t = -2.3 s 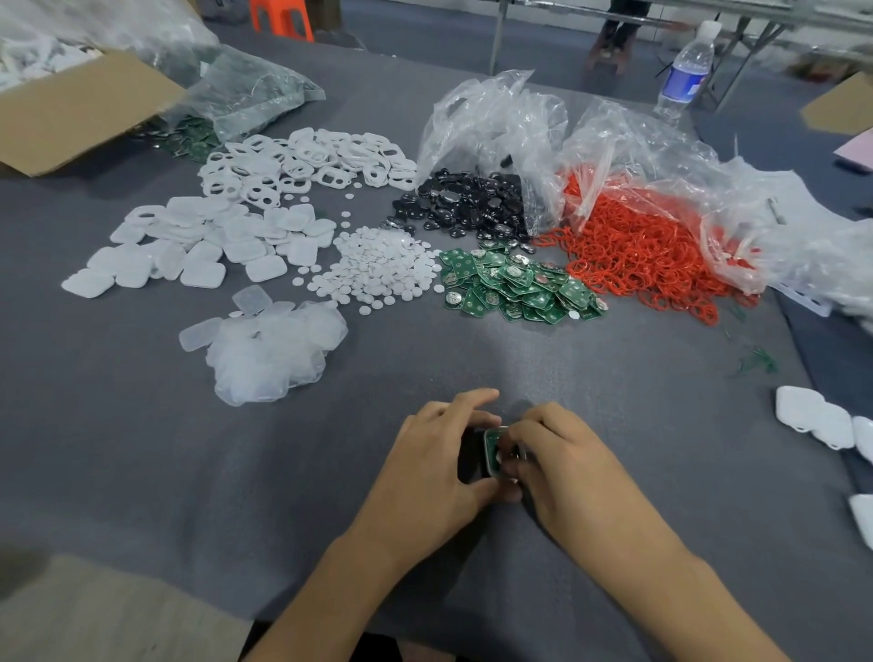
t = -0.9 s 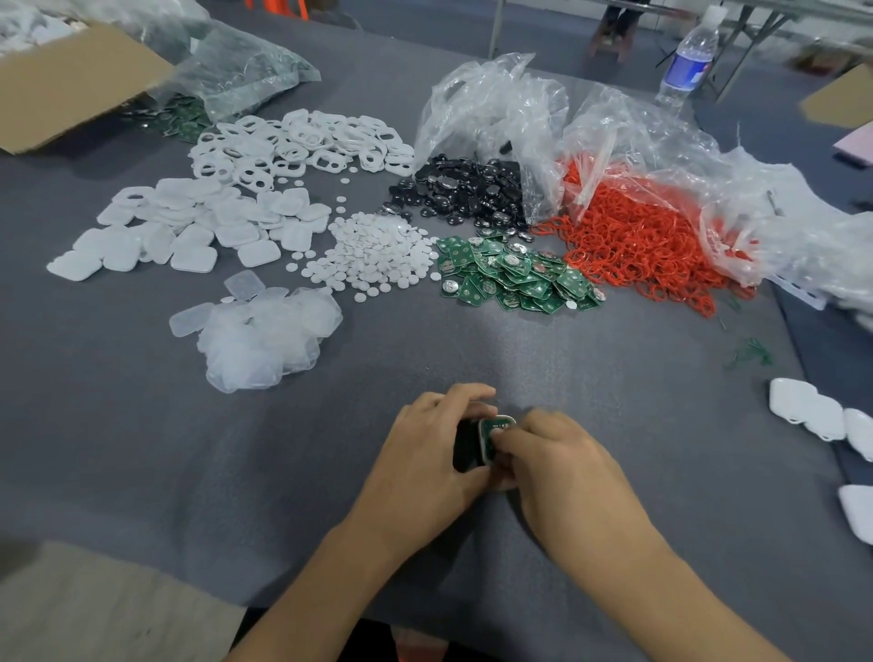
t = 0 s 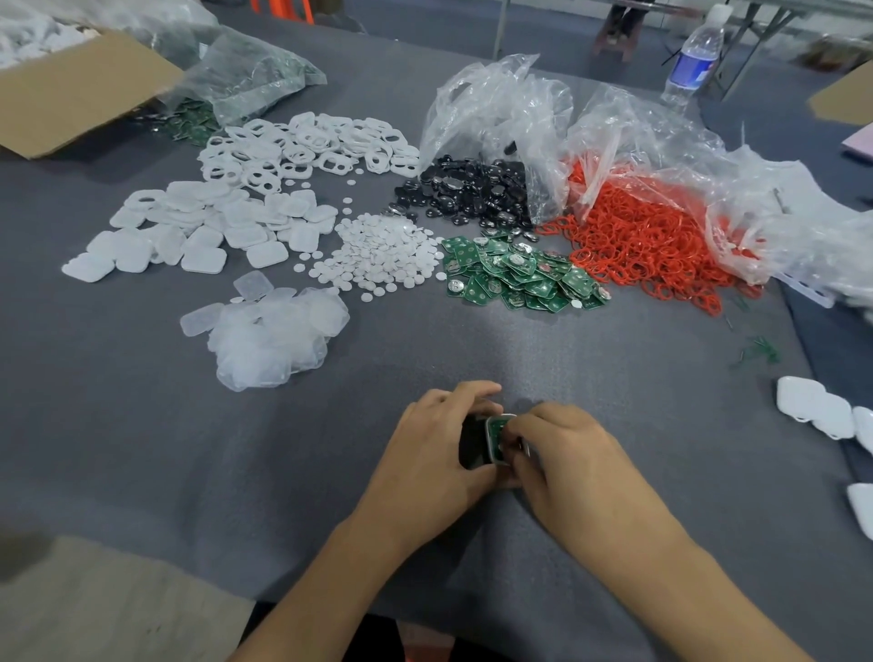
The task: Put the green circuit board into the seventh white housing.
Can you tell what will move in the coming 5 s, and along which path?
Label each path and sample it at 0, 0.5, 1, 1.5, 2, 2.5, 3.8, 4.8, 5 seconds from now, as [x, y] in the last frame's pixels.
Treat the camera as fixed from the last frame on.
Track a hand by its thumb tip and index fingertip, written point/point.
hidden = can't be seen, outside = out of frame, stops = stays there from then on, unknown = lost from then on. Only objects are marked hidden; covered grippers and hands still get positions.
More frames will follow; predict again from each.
right hand: [518, 456]/[508, 454] [521, 464]/[505, 451] [513, 456]/[510, 450] [513, 459]/[507, 452] [514, 462]/[503, 448] [511, 456]/[507, 437] [505, 456]/[508, 436] [509, 452]/[508, 449] [512, 458]/[507, 451]

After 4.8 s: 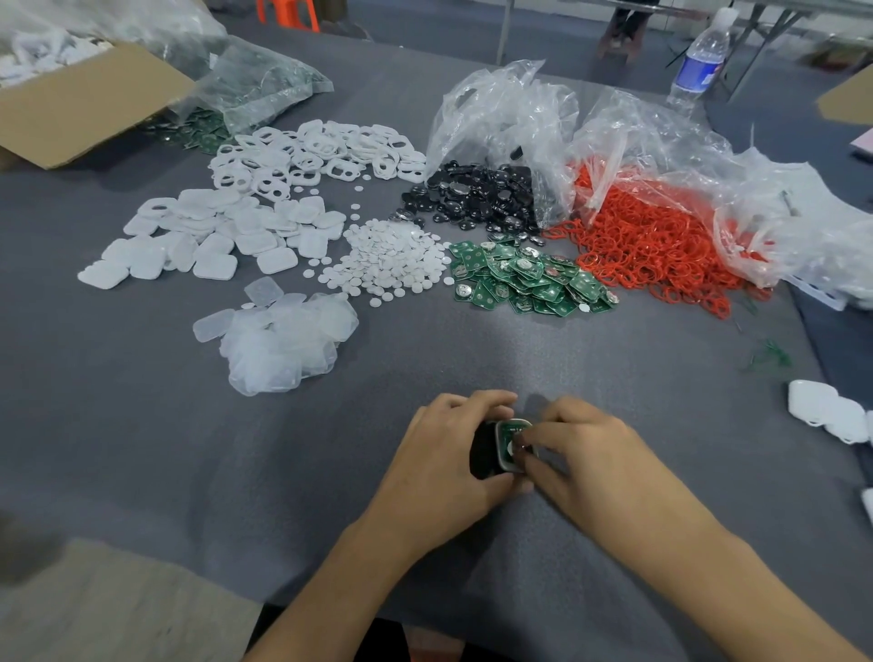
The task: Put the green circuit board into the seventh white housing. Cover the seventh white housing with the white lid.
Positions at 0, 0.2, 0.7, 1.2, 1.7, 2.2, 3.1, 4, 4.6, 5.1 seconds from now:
green circuit board: [511, 444] [512, 443] [513, 442] hidden hidden hidden [545, 457] stops
white plastic housing: [511, 448] [512, 447] [513, 446] hidden hidden hidden [571, 474] stops
white plastic lid: hidden hidden hidden hidden hidden [282, 239] [581, 427] [576, 499] [563, 494] [558, 536]
left hand: [531, 484]/[515, 401] [530, 484]/[515, 402] [534, 485]/[522, 404] [395, 361]/[401, 313] [253, 252]/[270, 259] [273, 224]/[279, 217] [588, 404]/[585, 402] [569, 518]/[566, 481] [553, 529]/[543, 481] [535, 573]/[534, 547]
right hand: [519, 457]/[518, 454] [522, 463]/[517, 456] [520, 462]/[512, 443] [415, 357]/[397, 337] [284, 241]/[277, 251] [287, 251]/[279, 240] [593, 422]/[587, 404] [590, 522]/[592, 486] [593, 511]/[557, 482] [548, 579]/[547, 497]

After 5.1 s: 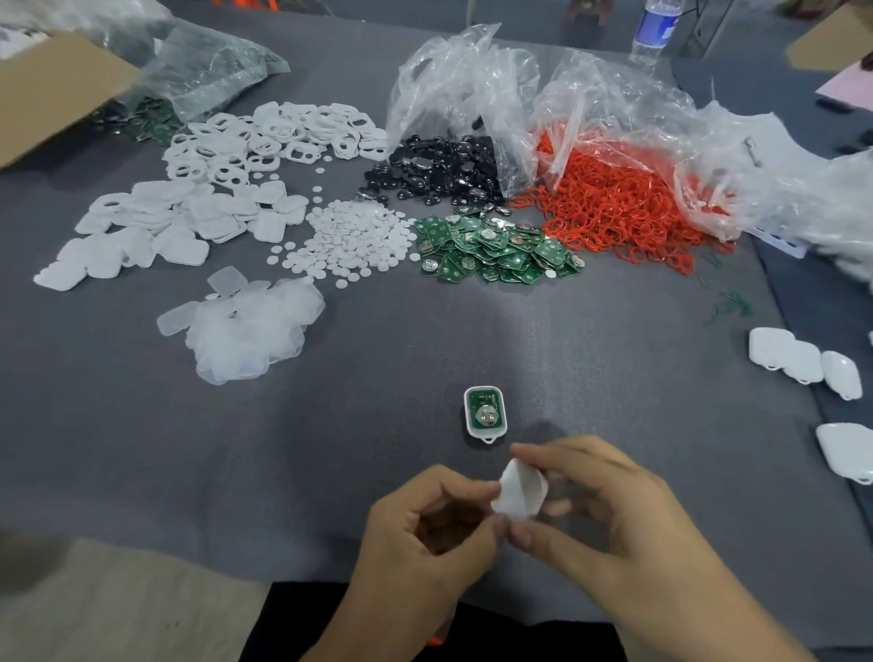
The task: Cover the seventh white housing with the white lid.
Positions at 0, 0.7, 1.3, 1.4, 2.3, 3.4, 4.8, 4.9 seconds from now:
green circuit board: [484, 411] [464, 404] hidden hidden hidden hidden hidden hidden
white plastic housing: [486, 414] [475, 414] [479, 413] [481, 416] [491, 405] [470, 418] stops
white plastic lid: [520, 490] [491, 407] [486, 409] [486, 410] [497, 399] [473, 415] [468, 422] [468, 421]
left hand: [500, 526]/[498, 502] [491, 448]/[456, 345] [491, 427]/[462, 351] [487, 423]/[466, 356] [490, 410]/[484, 382] [477, 417]/[481, 401] [482, 435]/[488, 420] [482, 430]/[487, 417]
right hand: [511, 531]/[508, 455] [502, 437]/[479, 384] [492, 431]/[471, 402] [491, 427]/[472, 409] [504, 415]/[496, 372] [494, 433]/[480, 409] [484, 438]/[492, 441] [482, 436]/[491, 439]

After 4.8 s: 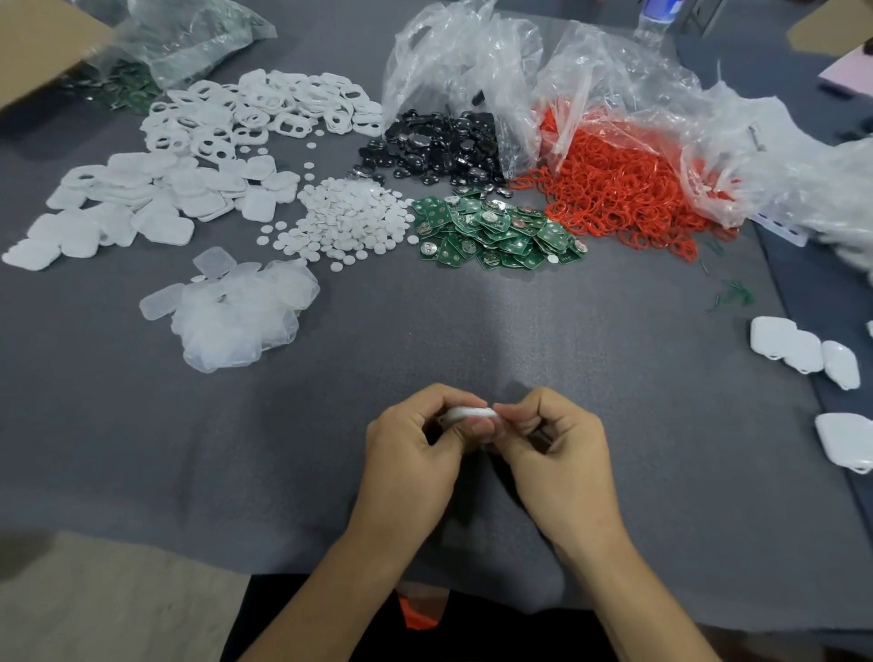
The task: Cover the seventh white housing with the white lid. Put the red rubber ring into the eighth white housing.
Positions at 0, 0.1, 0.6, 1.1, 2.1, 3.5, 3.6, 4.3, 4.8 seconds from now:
white plastic housing: [471, 416] [471, 416] [481, 412] [556, 402] [760, 328] hidden hidden [752, 329] [752, 329]
white plastic lid: [471, 412] [471, 412] [481, 408] [556, 400] [761, 326] hidden hidden [752, 327] [752, 327]
white plastic housing: hidden hidden hidden hidden hidden [298, 90] [324, 116] [514, 414] [510, 417]
left hand: [485, 425]/[492, 410] [486, 421]/[491, 407] [473, 415]/[476, 404] [551, 400]/[550, 411] [729, 319]/[737, 315] [284, 82]/[285, 77] [307, 93]/[298, 78] [509, 394]/[519, 395] [629, 251]/[635, 245]
right hand: [486, 428]/[496, 432] [484, 426]/[494, 430] [498, 410]/[499, 397] [578, 390]/[582, 373] [777, 325]/[777, 312] [313, 91]/[303, 93] [334, 96]/[322, 106] [511, 423]/[510, 412] [636, 263]/[636, 249]

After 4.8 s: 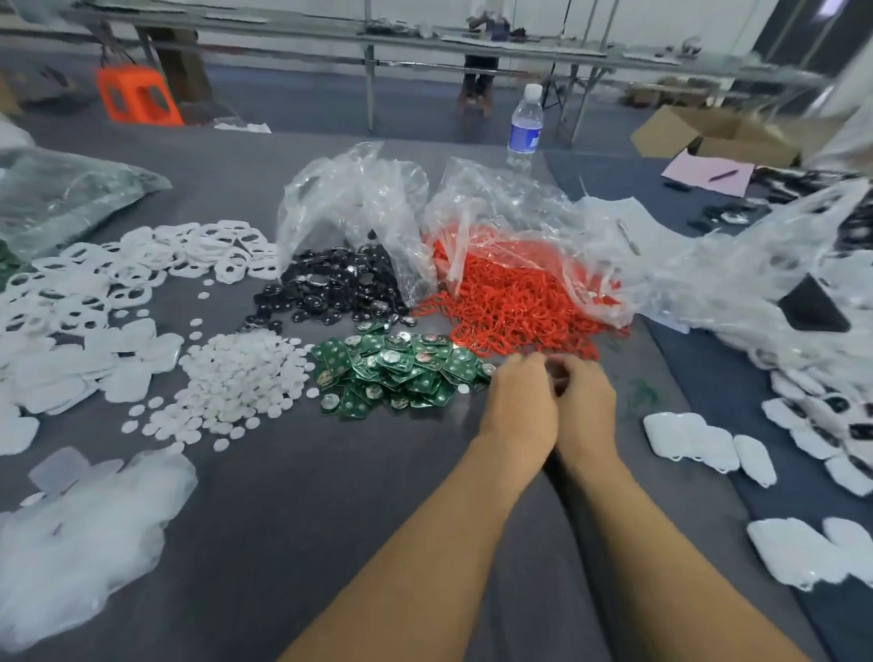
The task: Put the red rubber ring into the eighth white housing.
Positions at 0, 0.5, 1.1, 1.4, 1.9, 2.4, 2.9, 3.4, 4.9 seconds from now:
white plastic housing: [443, 596] [439, 601] [439, 601] [439, 601] [439, 601] [434, 599] [434, 595] [435, 600] [432, 637]
red rubber ring: hidden [554, 365] [446, 603] [429, 634] [429, 646] [451, 622] [425, 591] [426, 592] [433, 627]
left hand: [534, 373]/[540, 363] [537, 362]/[536, 349] [438, 608]/[447, 606] [419, 626]/[418, 606] [422, 661]/[412, 630] outside/[406, 589] [450, 657]/[395, 543] [452, 661]/[404, 550] [430, 643]/[436, 657]
right hand: [545, 381]/[543, 365] [565, 370]/[561, 376] [457, 611]/[445, 618] [439, 640]/[428, 609] [451, 651]/[426, 640] [453, 640]/[434, 603] [434, 604]/[412, 586] [438, 598]/[417, 591] [450, 646]/[435, 634]

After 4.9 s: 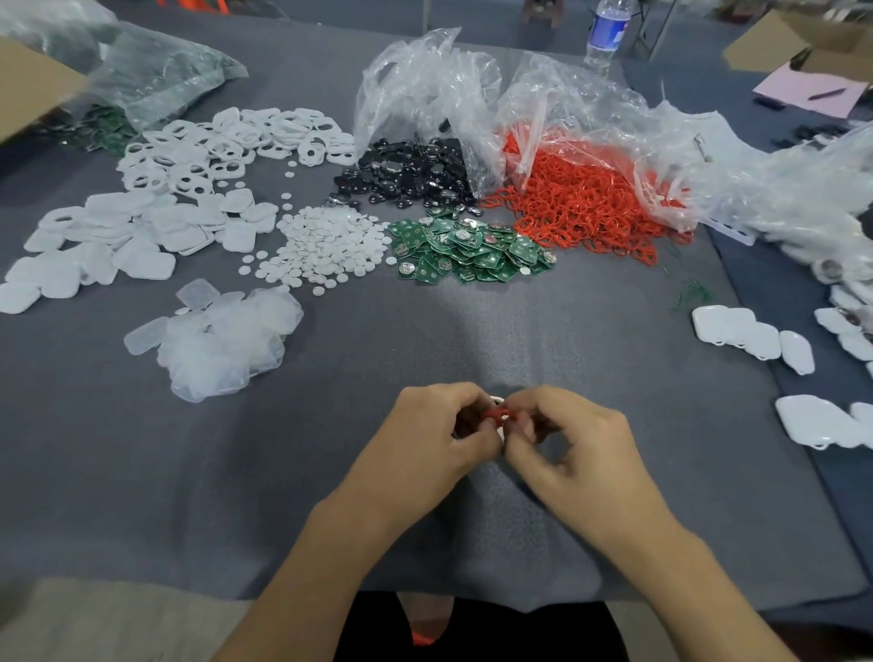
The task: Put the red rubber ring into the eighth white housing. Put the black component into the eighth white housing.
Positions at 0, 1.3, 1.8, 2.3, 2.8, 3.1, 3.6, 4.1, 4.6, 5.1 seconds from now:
white plastic housing: [499, 419] [487, 418] [489, 422] [490, 423] [486, 424] [495, 419] [480, 414] [484, 418] hidden hidden
red rubber ring: [499, 414] [490, 406] [486, 407] [485, 406] hidden hidden hidden [483, 406] hidden hidden
left hand: [495, 427]/[501, 432] [509, 450]/[477, 358] [502, 449]/[480, 369] [503, 449]/[490, 397] [499, 446]/[483, 408] [507, 433]/[501, 394] [470, 421]/[451, 442] [409, 218]/[416, 217] [381, 189]/[391, 195] [392, 179]/[392, 163]
right hand: [512, 428]/[503, 415] [496, 420]/[489, 406] [489, 420]/[484, 409] [481, 422]/[489, 404] [502, 426]/[486, 403] [520, 435]/[506, 370] [483, 431]/[464, 404] [431, 232]/[417, 225] [416, 190]/[407, 195] [406, 193]/[410, 182]

